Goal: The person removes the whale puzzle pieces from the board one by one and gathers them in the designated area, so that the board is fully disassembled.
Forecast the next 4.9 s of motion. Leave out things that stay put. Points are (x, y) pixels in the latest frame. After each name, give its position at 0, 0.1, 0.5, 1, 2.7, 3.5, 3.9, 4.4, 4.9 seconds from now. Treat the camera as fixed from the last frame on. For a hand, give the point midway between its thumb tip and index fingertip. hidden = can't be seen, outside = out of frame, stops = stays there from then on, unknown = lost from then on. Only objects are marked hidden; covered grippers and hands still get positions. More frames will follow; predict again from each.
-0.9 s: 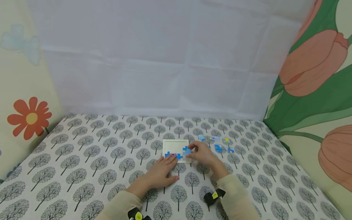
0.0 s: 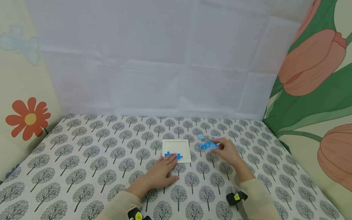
light blue corner puzzle piece: (213, 145) (217, 146) (227, 148) (234, 152) (233, 159) stops
right hand: (199, 145) (203, 145) (214, 147) (221, 152) (222, 159) (216, 150) (199, 146) (175, 148) (167, 154)

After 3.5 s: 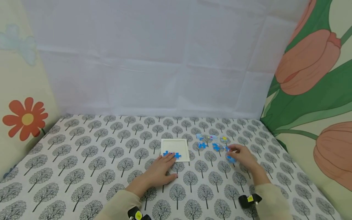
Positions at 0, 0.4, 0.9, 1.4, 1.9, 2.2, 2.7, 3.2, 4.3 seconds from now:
right hand: (215, 149) (197, 145) (174, 147) (165, 154) (165, 156) (165, 155) (165, 154) (166, 154) (168, 152)

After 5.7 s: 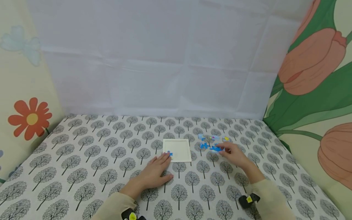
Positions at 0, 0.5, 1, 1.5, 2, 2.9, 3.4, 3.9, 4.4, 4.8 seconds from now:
blue edge puzzle piece: (217, 149) (221, 153) (221, 156) (222, 157) stops
right hand: (205, 149) (210, 152) (211, 154) (210, 156) (210, 156) (211, 153) (199, 149) (176, 150) (162, 152) (159, 155)

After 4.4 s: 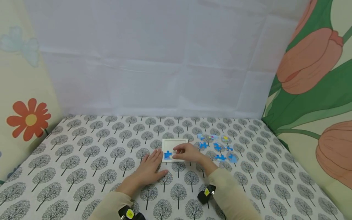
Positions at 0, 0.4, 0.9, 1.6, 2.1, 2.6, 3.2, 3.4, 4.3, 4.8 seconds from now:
blue corner puzzle piece: (168, 155) (168, 155) (168, 155) (167, 154) (167, 154) (170, 153) (193, 151) (200, 150) (208, 155) (207, 156)
right hand: (162, 152) (159, 154) (158, 156) (157, 155) (158, 154) (161, 153) (183, 151) (189, 150) (197, 155) (196, 156)

